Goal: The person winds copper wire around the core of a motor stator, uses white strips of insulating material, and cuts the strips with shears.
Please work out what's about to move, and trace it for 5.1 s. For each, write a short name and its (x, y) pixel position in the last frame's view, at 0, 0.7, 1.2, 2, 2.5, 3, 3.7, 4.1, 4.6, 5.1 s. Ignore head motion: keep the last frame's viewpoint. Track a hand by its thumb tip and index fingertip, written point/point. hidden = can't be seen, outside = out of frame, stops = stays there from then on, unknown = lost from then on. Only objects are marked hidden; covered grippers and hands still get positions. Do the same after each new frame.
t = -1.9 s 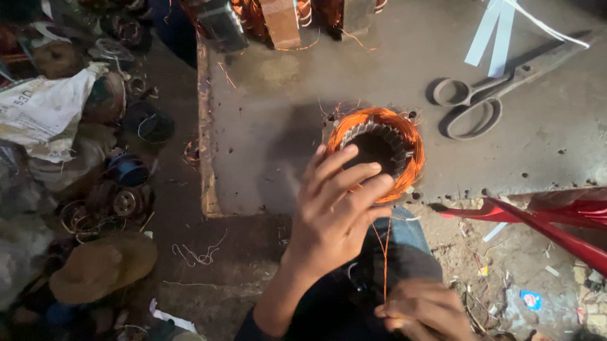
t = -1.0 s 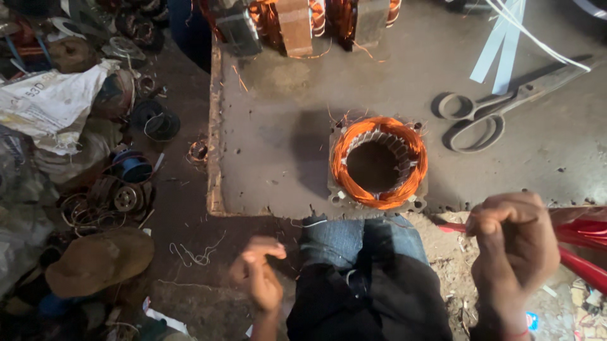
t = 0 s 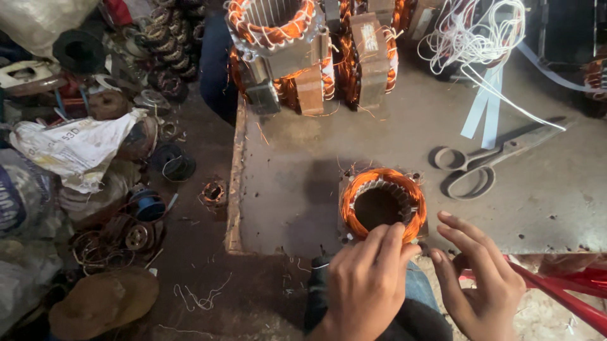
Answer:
motor stator with copper windings: (382, 207) (367, 204) (365, 203) (363, 206) (364, 207) (362, 204) (362, 204) (362, 204) (368, 206) (363, 200)
left hand: (414, 246)/(399, 225) (391, 270)/(386, 256) (352, 257)/(361, 241) (374, 245)/(368, 229) (367, 245)/(367, 233) (381, 254)/(376, 239) (374, 279)/(392, 258) (227, 154)/(221, 138) (347, 250)/(319, 199) (388, 251)/(393, 236)
right hand: (436, 252)/(445, 231) (400, 322)/(398, 303) (406, 288)/(400, 281) (396, 285)/(392, 273) (408, 334)/(402, 325) (413, 286)/(390, 288) (407, 307)/(406, 307) (441, 252)/(434, 226) (407, 246)/(437, 206) (408, 273)/(416, 263)

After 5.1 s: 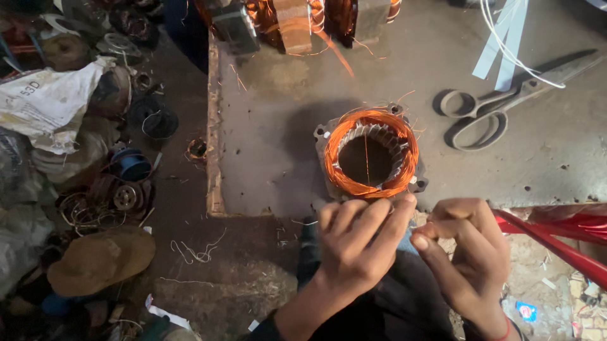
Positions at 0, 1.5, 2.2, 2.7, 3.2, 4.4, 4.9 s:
left hand: (397, 213)/(404, 198) (342, 203)/(334, 195) (352, 205)/(331, 199) (374, 229)/(382, 217) (365, 242)/(375, 233) (375, 264)/(392, 250) (351, 207)/(371, 186)
right hand: (417, 236)/(427, 226) (387, 238)/(387, 219) (422, 245)/(418, 246) (413, 267)/(402, 257) (398, 248)/(398, 240) (473, 229)/(482, 219) (414, 234)/(411, 229)

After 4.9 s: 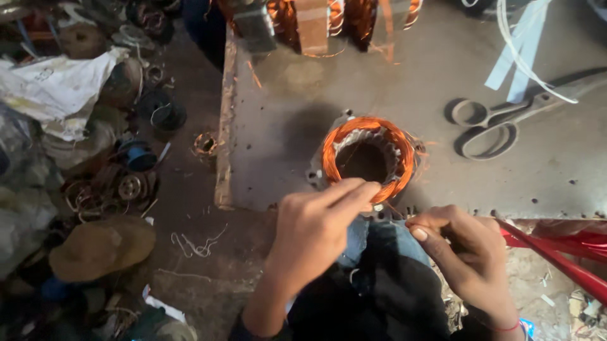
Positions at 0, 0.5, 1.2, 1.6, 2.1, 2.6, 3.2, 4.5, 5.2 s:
motor stator with copper windings: (367, 160) (363, 157) (369, 159) (360, 158) (366, 161) (367, 167) (374, 165) (380, 162) (380, 162)
left hand: (354, 205)/(375, 185) (355, 198)/(368, 181) (355, 203)/(379, 183) (353, 212)/(381, 177) (379, 225)/(384, 218) (211, 127)/(197, 106) (351, 216)/(320, 163) (402, 260)/(396, 252) (402, 282)/(408, 282)
right hand: (416, 236)/(412, 231) (400, 315)/(411, 304) (399, 279)/(397, 274) (391, 324)/(400, 314) (415, 333)/(423, 321) (417, 265)/(416, 245) (405, 228)/(421, 197) (411, 218)/(399, 210) (394, 240)/(389, 225)

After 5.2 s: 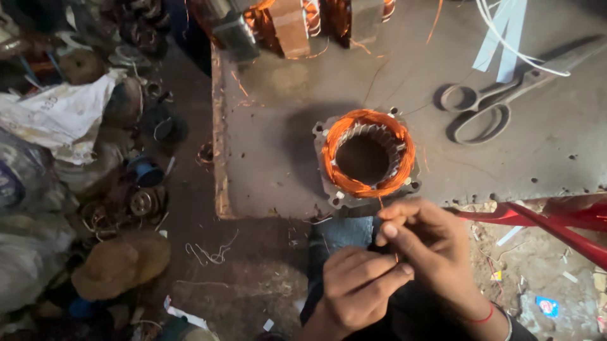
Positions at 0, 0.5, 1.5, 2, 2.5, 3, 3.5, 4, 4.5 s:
left hand: (403, 270)/(408, 269) (359, 202)/(355, 202) (362, 204)/(339, 197) (364, 203)/(349, 197) (384, 182)/(377, 171) (386, 187)/(378, 176) (385, 203)/(388, 201) (386, 202)/(388, 200) (385, 201)/(385, 193)
right hand: (395, 229)/(389, 215) (434, 271)/(428, 266) (426, 225)/(420, 221) (418, 265)/(415, 258) (414, 207)/(408, 194) (421, 241)/(430, 249) (487, 212)/(448, 222) (473, 231)/(443, 240) (465, 240)/(440, 246)

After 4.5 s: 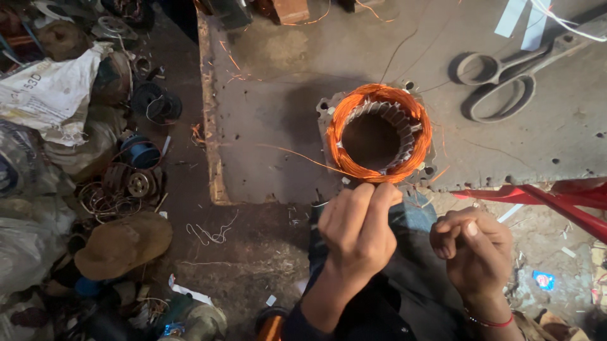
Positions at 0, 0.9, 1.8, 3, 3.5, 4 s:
left hand: (391, 189)/(390, 182) (398, 212)/(390, 205) outside/(389, 337) (382, 181)/(383, 160) (378, 183)/(381, 160) (382, 169)/(370, 160)
right hand: (473, 227)/(446, 233) (405, 245)/(401, 247) (423, 204)/(426, 190) (415, 179)/(417, 177) (411, 176)/(411, 176) (447, 186)/(448, 183)

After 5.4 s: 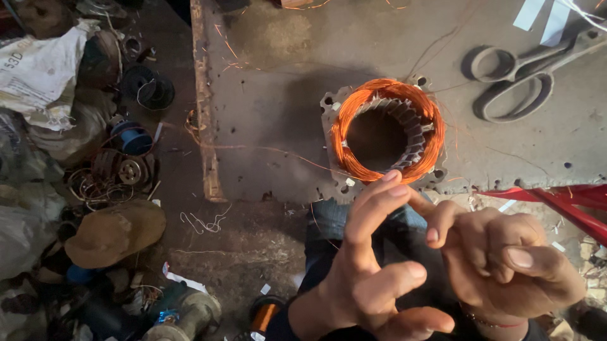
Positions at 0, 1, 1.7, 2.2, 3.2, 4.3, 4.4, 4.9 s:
left hand: (439, 330)/(407, 265) (360, 225)/(340, 229) (380, 206)/(380, 205) (364, 198)/(349, 197) (373, 208)/(388, 186) (387, 191)/(381, 186) (385, 190)/(379, 186) (388, 195)/(382, 187)
right hand: (527, 254)/(507, 277) (514, 270)/(500, 279) (490, 272)/(479, 271) (403, 205)/(386, 195) (417, 246)/(402, 184) (415, 186)/(422, 181) (414, 186)/(425, 183) (421, 198)/(432, 194)

